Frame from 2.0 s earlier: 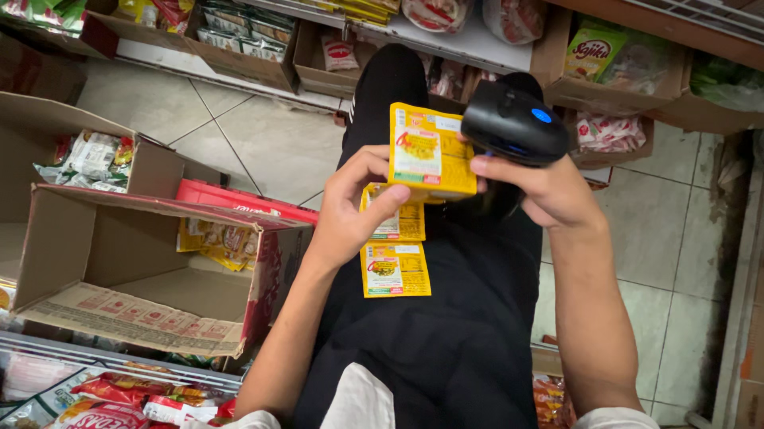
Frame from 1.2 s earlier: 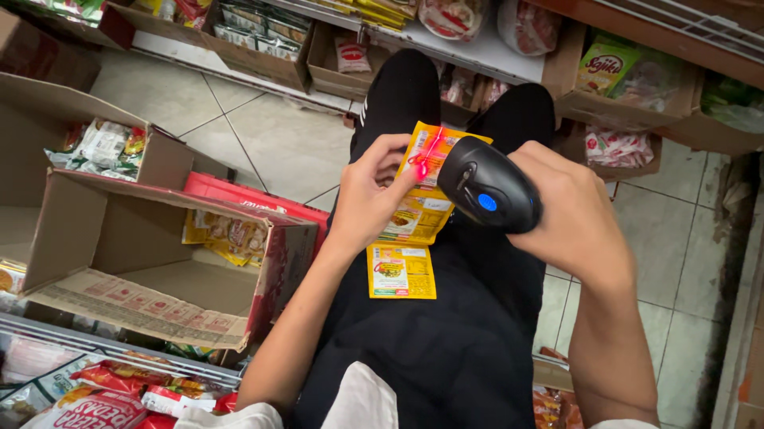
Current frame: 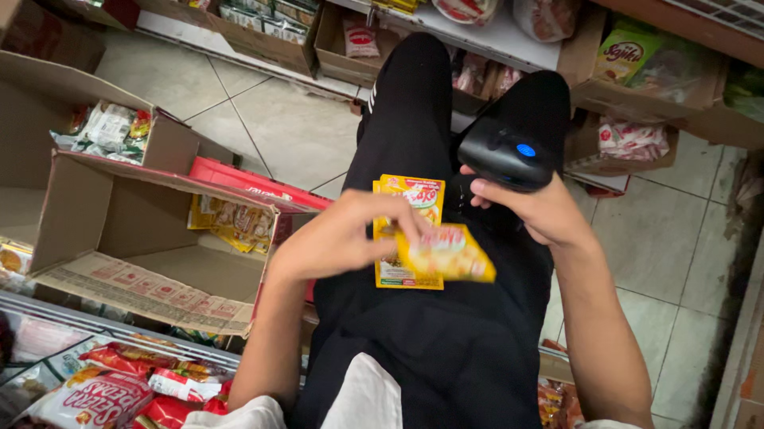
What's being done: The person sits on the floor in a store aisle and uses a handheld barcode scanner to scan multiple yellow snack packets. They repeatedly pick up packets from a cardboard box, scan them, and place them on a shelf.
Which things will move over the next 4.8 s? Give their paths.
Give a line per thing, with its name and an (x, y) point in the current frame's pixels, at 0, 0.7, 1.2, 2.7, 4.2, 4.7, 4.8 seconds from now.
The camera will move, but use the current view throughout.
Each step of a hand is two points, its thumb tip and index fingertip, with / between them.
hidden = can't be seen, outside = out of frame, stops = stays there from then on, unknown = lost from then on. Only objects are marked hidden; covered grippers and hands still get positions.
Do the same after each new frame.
black handheld barcode scanner: (506, 155) (451, 161) (475, 152) outside outside stops
yellow Masako sachet strip: (420, 236) (403, 270) (397, 263) outside (557, 50) (565, 33) (556, 38)
left hand: (402, 248)/(411, 239) (396, 202)/(384, 178) (401, 209)/(393, 181) outside (597, 32)/outside outside outside
right hand: (479, 189)/(475, 158) (433, 187)/(429, 174) (444, 180)/(443, 163) outside outside outside outside

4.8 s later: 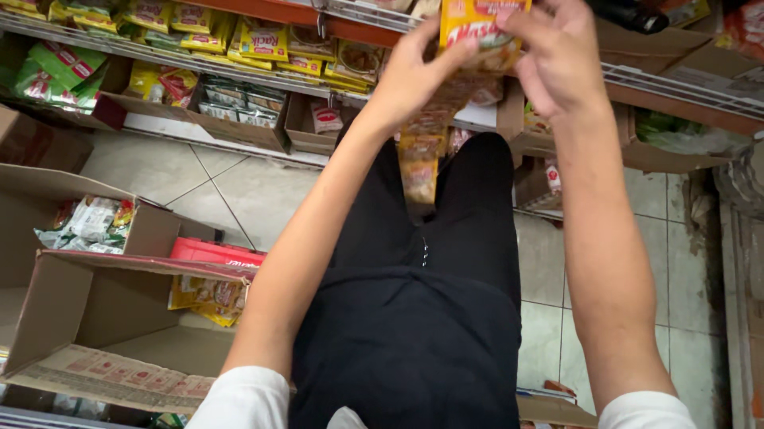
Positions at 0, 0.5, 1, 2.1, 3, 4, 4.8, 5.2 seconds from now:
yellow Masako sachet strip: (451, 95) (437, 90) (450, 97) (443, 125) (443, 129) (417, 114) outside outside
left hand: (467, 43)/(467, 19) (450, 16)/(447, 5) (461, 52)/(462, 32) (450, 84)/(432, 57) (408, 79)/(395, 57) (411, 104)/(383, 83) outside outside
right hand: (500, 7)/outside (484, 29)/outside (494, 27)/outside (473, 67)/(478, 68) (450, 117)/(456, 92) (464, 100)/(412, 99) outside unknown

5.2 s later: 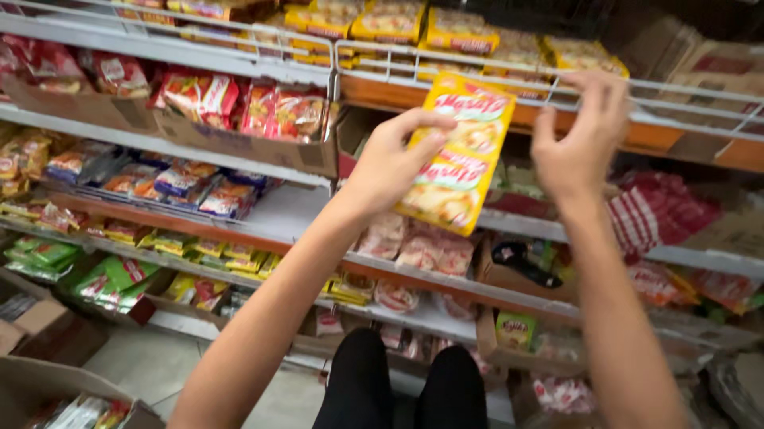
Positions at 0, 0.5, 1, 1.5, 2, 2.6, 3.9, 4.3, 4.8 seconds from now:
black handheld barcode scanner: (521, 261) (521, 261) (521, 261) (521, 261) (521, 261) outside outside outside outside
yellow Masako sachet strip: (458, 150) outside outside outside hidden hidden hidden hidden hidden
left hand: (445, 139)/(453, 125) outside outside (509, 52)/(499, 24) (401, 396)/(402, 378) outside outside outside outside
right hand: (546, 115)/(563, 86) (555, 26)/(569, 4) (555, 22)/outside (541, 111)/(547, 76) (426, 353)/(443, 328) outside outside outside outside

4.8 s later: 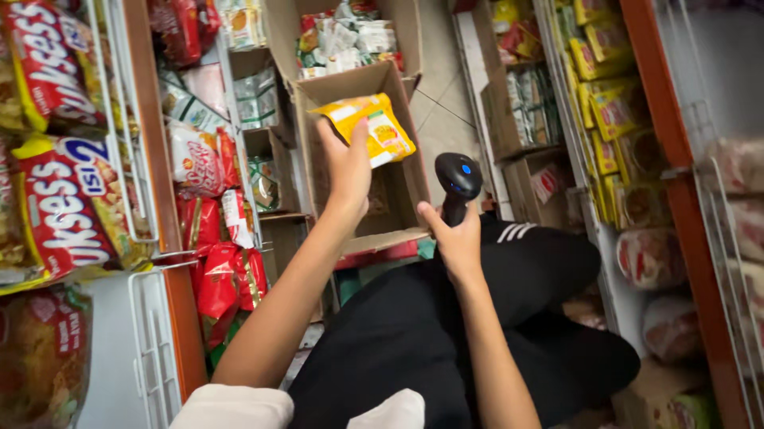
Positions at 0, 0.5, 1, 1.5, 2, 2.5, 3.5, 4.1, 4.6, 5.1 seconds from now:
black handheld barcode scanner: (458, 179) (500, 245) (620, 149) (714, 197) (712, 210) (659, 198) (586, 190) (557, 215) (570, 189) (583, 194)
yellow Masako sachet strip: (368, 129) (522, 162) (488, 183) (597, 203) (579, 195) (519, 216) (509, 202) (510, 205) (510, 199) (508, 199)
left hand: (363, 119)/(344, 109) (527, 167)/(515, 131) (589, 233)/(601, 204) (622, 187)/(640, 162) (592, 178)/(615, 151) (509, 220)/(522, 212) (501, 197)/(508, 197) (507, 213)/(515, 188) (507, 200)/(513, 166) (553, 326)/(583, 291)
right hand: (421, 200)/(441, 192) (537, 182)/(516, 152) (595, 186)/(560, 160) (654, 219)/(627, 186) (625, 231)/(623, 213) (568, 231)/(576, 226) (539, 234)/(545, 229) (530, 282)/(552, 266) (512, 249)/(528, 230) (522, 242)/(540, 230)

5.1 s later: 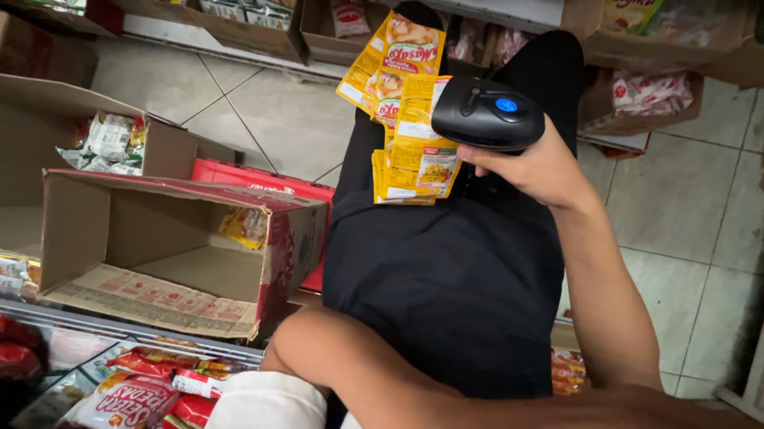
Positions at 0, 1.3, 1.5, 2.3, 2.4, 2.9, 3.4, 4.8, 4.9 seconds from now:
black handheld barcode scanner: (487, 116) (472, 127) (477, 125) (500, 114) (502, 112) (512, 126) (514, 172) (523, 161) (527, 161)
yellow Masako sachet strip: (408, 117) (401, 123) (405, 123) (423, 119) (424, 122) (423, 127) (426, 125) stops
left hand: (579, 275)/(581, 222) (581, 267)/(585, 229) (588, 273)/(592, 238) (427, 131)/(395, 95) (428, 135)/(398, 99) (432, 141)/(438, 120) (431, 136)/(434, 117) (440, 137)/(435, 105) (437, 138)/(433, 104)
right hand: (462, 156)/(466, 126) (449, 169)/(450, 147) (451, 168)/(454, 145) (470, 158)/(475, 136) (472, 157)/(478, 132) (485, 168)/(492, 134) (547, 204)/(530, 158) (553, 193)/(537, 146) (558, 193)/(542, 146)

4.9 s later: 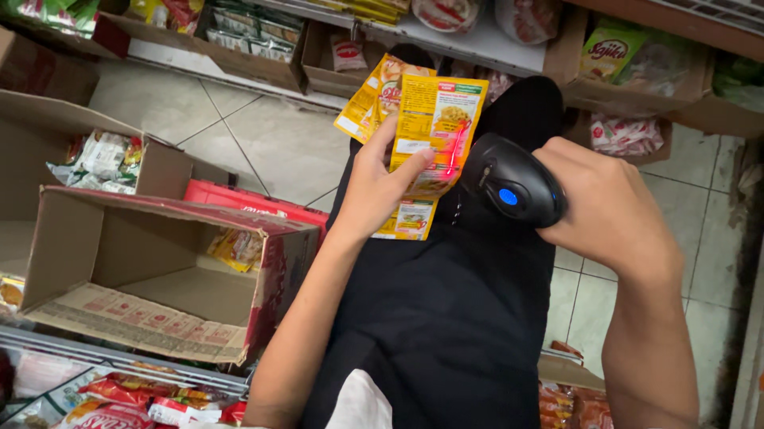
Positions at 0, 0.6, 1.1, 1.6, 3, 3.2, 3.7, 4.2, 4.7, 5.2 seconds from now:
black handheld barcode scanner: (513, 182) (520, 189) (513, 153) (487, 182) (516, 202) (506, 205) (511, 149) (497, 207) (508, 216) (484, 202)
left hand: (431, 154)/(429, 123) (428, 149)/(426, 118) (440, 175)/(431, 113) (435, 163)/(434, 124) (428, 157)/(425, 114) (430, 157)/(425, 112) (439, 179)/(437, 134) (433, 165)/(430, 127) stops
right hand: (540, 214)/(528, 169) (546, 218)/(536, 176) (484, 202)/(481, 170) (514, 218)/(504, 172) (538, 228)/(538, 189) (516, 233)/(500, 186) (478, 192)/(482, 157) (523, 233)/(511, 194) (538, 242)/(526, 202) (471, 239)/(463, 190)

